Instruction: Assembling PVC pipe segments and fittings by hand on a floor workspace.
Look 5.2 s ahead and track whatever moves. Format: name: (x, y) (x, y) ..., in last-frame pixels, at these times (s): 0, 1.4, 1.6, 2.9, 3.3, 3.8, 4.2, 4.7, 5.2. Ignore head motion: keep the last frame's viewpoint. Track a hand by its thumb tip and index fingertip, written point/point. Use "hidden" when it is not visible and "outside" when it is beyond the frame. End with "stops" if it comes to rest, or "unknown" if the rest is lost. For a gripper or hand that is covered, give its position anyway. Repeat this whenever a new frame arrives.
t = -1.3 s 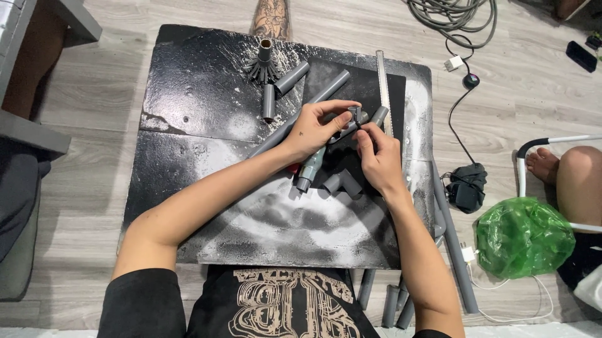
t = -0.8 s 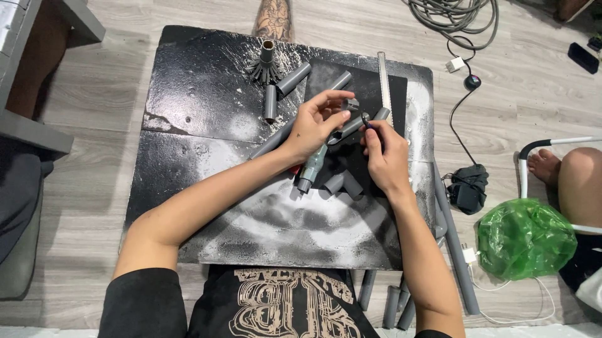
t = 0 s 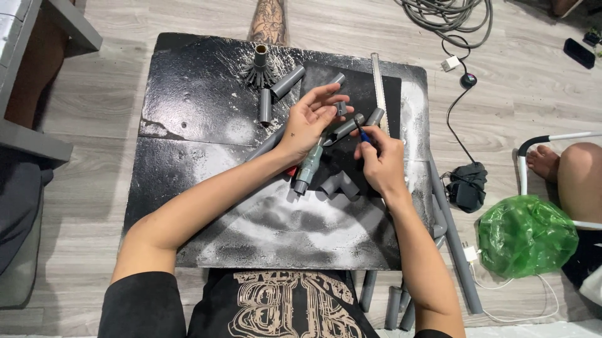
left hand: (335, 106)/(337, 82) (341, 107)/(346, 89) (342, 108)/(346, 91) (345, 112)/(348, 95) stops

